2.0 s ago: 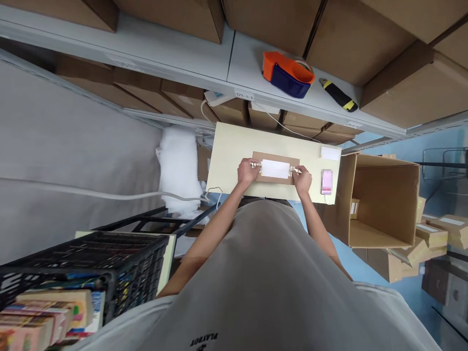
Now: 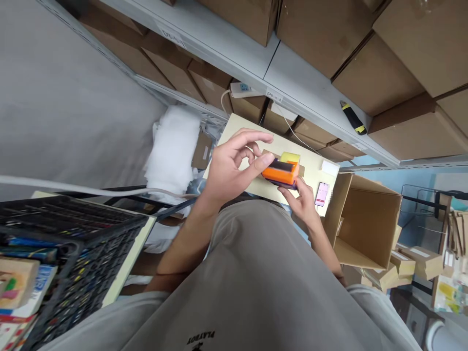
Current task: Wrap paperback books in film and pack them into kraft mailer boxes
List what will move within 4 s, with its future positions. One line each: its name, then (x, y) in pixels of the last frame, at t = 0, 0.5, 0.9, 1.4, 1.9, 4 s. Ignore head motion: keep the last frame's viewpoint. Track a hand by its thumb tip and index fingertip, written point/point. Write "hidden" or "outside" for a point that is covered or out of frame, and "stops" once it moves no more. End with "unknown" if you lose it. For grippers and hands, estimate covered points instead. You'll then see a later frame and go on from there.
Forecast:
orange and blue tape dispenser: (282, 170) (294, 184) (289, 190) (287, 170) (283, 172) (310, 184)
kraft mailer box with white label: (277, 171) (277, 171) (277, 171) (277, 171) (277, 171) (289, 172)
left hand: (273, 157)/(272, 141) (275, 186)/(271, 185) (252, 193)/(259, 195) (252, 159)/(252, 160) (250, 163)/(252, 162) (265, 184)/(266, 152)
right hand: (279, 188)/(279, 184) (295, 195)/(287, 193) (292, 201)/(288, 201) (291, 176)/(294, 177) (284, 173)/(289, 176) (318, 181)/(320, 179)

